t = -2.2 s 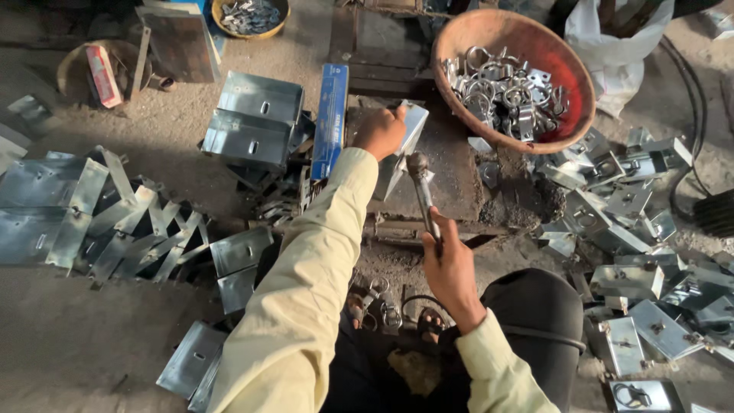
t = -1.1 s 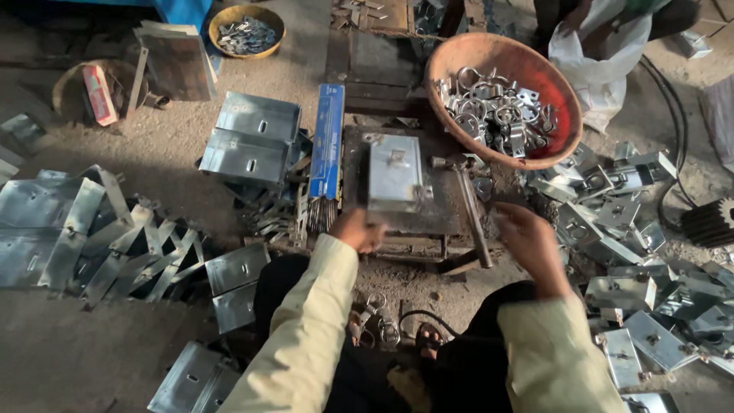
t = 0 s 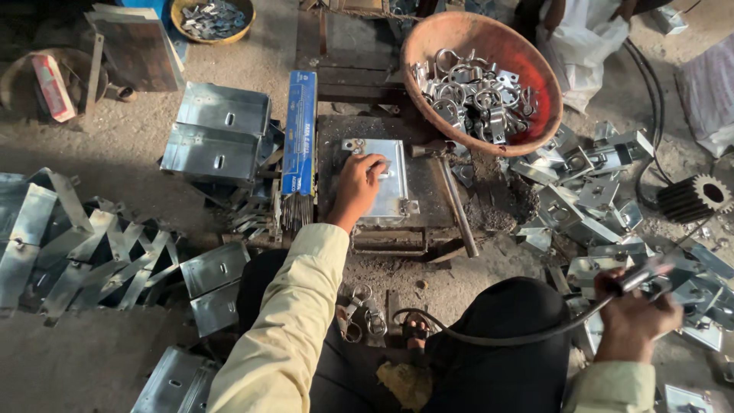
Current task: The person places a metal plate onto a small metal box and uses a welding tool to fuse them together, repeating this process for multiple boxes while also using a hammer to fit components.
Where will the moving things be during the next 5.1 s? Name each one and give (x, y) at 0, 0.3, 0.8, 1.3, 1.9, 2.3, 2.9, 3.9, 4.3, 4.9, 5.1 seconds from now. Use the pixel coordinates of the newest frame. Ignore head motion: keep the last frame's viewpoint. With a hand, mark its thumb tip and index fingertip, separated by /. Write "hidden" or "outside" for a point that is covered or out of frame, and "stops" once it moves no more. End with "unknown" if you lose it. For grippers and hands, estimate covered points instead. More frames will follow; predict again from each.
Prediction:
red and black welding electrode holder: (637, 279) (606, 260) (481, 272) (476, 271) (470, 265) (470, 267) (467, 266) (473, 263) stops
right hand: (672, 292)/(653, 264) (608, 281)/(584, 280) (443, 285)/(482, 270) (440, 290)/(485, 265) (435, 288)/(479, 262) stops

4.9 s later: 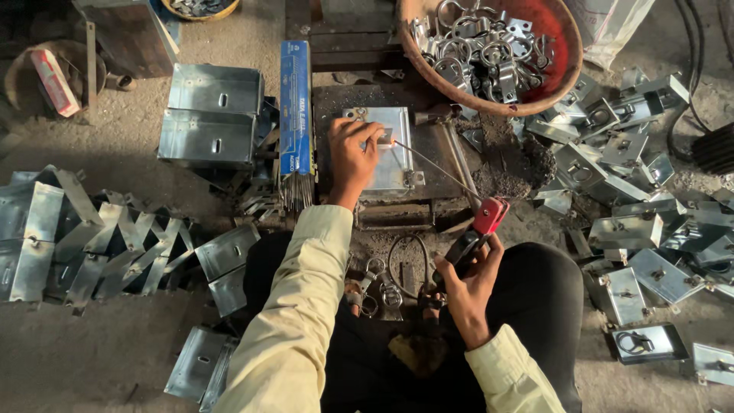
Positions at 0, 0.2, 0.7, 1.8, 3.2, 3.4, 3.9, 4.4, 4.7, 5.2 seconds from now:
red and black welding electrode holder: (477, 233) (477, 230) (476, 227) (471, 232) (479, 235) (473, 233) (466, 232) (656, 300) hidden hidden
left hand: (379, 129)/(380, 125) (379, 130)/(380, 124) (375, 132)/(381, 123) (376, 133)/(383, 125) (375, 136)/(382, 124) (379, 132)/(382, 127) (376, 136)/(381, 129) (382, 133)/(383, 128) (391, 143)/(375, 123) (413, 196)/(345, 177)
right hand: (438, 258)/(482, 228) (438, 258)/(482, 227) (442, 255)/(480, 226) (435, 258)/(476, 225) (435, 255)/(483, 226) (432, 257)/(479, 226) (426, 258)/(472, 225) (697, 311)/(648, 286) (585, 324)/(571, 316) (597, 321)/(601, 309)

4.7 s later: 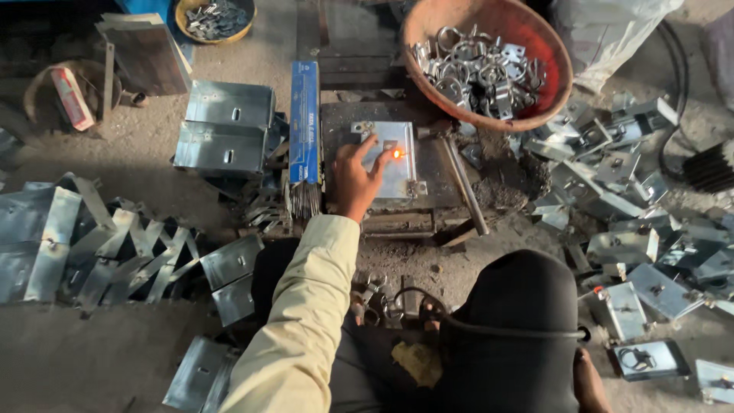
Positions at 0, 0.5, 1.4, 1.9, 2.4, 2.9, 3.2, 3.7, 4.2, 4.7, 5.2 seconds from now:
metal-handled hammer: (462, 179) (462, 179) (462, 179) (462, 179) (462, 179) (456, 204) (468, 246) (432, 233) (447, 181) stops
shiny metal box with ring latch: (384, 161) (379, 166) (389, 182) (406, 194) (389, 206) (386, 217) (390, 216) (385, 217) (386, 189) (389, 164) (381, 163)
left hand: (389, 155)/(374, 137) (411, 205)/(346, 187) (340, 226)/(382, 204) (349, 229)/(411, 222) (352, 243)/(414, 236) (355, 253)/(416, 248) (362, 257)/(413, 250) (358, 251)/(412, 245) (381, 239)/(375, 227) (354, 203)/(344, 136) (386, 249)/(383, 241)
right hand: (579, 327)/(566, 320) (589, 320)/(593, 310) (361, 278)/(373, 233) (427, 187)/(464, 170) (490, 195)/(505, 179) (456, 241)/(452, 235) (452, 282)/(470, 246) (424, 255)/(436, 219) (495, 191)/(500, 170) (573, 319)/(542, 326) (669, 268)/(650, 235)

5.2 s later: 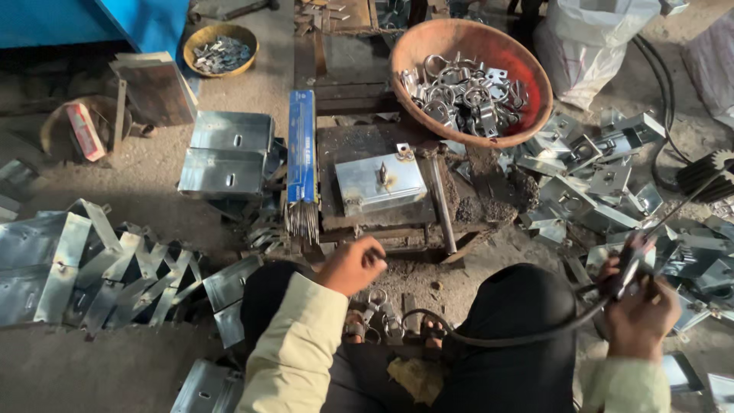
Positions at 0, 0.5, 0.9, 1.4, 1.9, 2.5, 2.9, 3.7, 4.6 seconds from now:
red and black welding electrode holder: (628, 266) (460, 223) (456, 224) (477, 237) (478, 234) (487, 229) (489, 226) (531, 234) (355, 268)
left hand: (382, 264)/(380, 257) (404, 324)/(397, 307) (400, 316)/(395, 301) (408, 318)/(399, 304) (406, 316)/(398, 301) (401, 317)/(395, 304) (402, 319)/(394, 303) (411, 318)/(401, 305) (398, 280)/(400, 264)
right hand: (657, 276)/(638, 245) (433, 250)/(475, 220) (435, 254)/(466, 223) (453, 269)/(492, 237) (453, 266)/(490, 233) (470, 258)/(498, 226) (476, 256)/(500, 222) (545, 240)/(530, 221) (361, 312)/(359, 271)

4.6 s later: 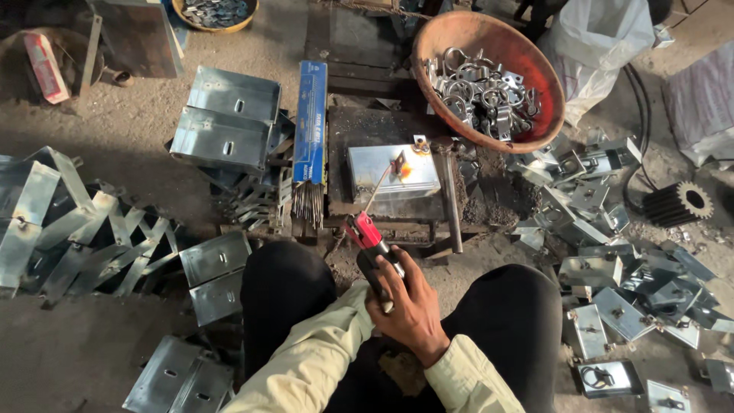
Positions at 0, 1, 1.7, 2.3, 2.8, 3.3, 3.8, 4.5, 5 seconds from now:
shiny metal box with ring latch: (393, 173) (393, 173) (393, 173) (393, 173) (393, 173) (393, 173) (393, 173) (400, 165) (379, 156)
red and black welding electrode holder: (374, 255) (364, 251) (361, 249) (371, 255) (372, 247) (363, 242) (363, 244) (612, 346) hidden
left hand: (396, 271)/(400, 255) (395, 268)/(397, 252) (397, 267)/(396, 251) (396, 262)/(393, 247) (398, 262)/(395, 248) (402, 263)/(396, 249) (404, 265)/(398, 251) (369, 201)/(352, 155) (374, 175)/(354, 152)
right hand: (373, 299)/(381, 258) (368, 296)/(372, 252) (365, 297)/(367, 252) (368, 295)/(376, 261) (370, 292)/(376, 252) (359, 289)/(373, 251) (360, 294)/(374, 248) (628, 348)/(602, 330) (574, 309)/(569, 300)

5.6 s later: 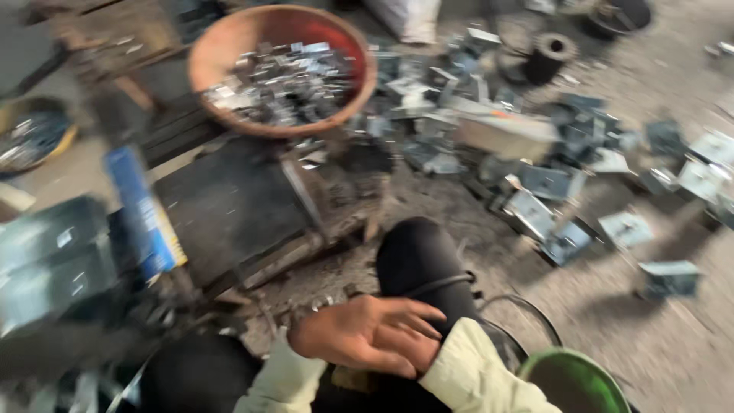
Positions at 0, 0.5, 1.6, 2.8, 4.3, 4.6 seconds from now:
slotted metal box: (114, 405) (114, 405) (114, 405) (135, 392) (157, 389) (157, 389)
slotted metal box: outside outside outside (176, 370) (197, 377) (197, 377)
shallow metal box: hidden hidden hidden (254, 402) outside outside
left hand: (400, 369)/(434, 317) outside outside (225, 363)/(172, 378) outside outside
right hand: (349, 347)/(335, 339) (403, 336)/(393, 320) (385, 330)/(380, 322) (388, 332)/(376, 318) (375, 340)/(368, 331) (354, 352)/(343, 340)

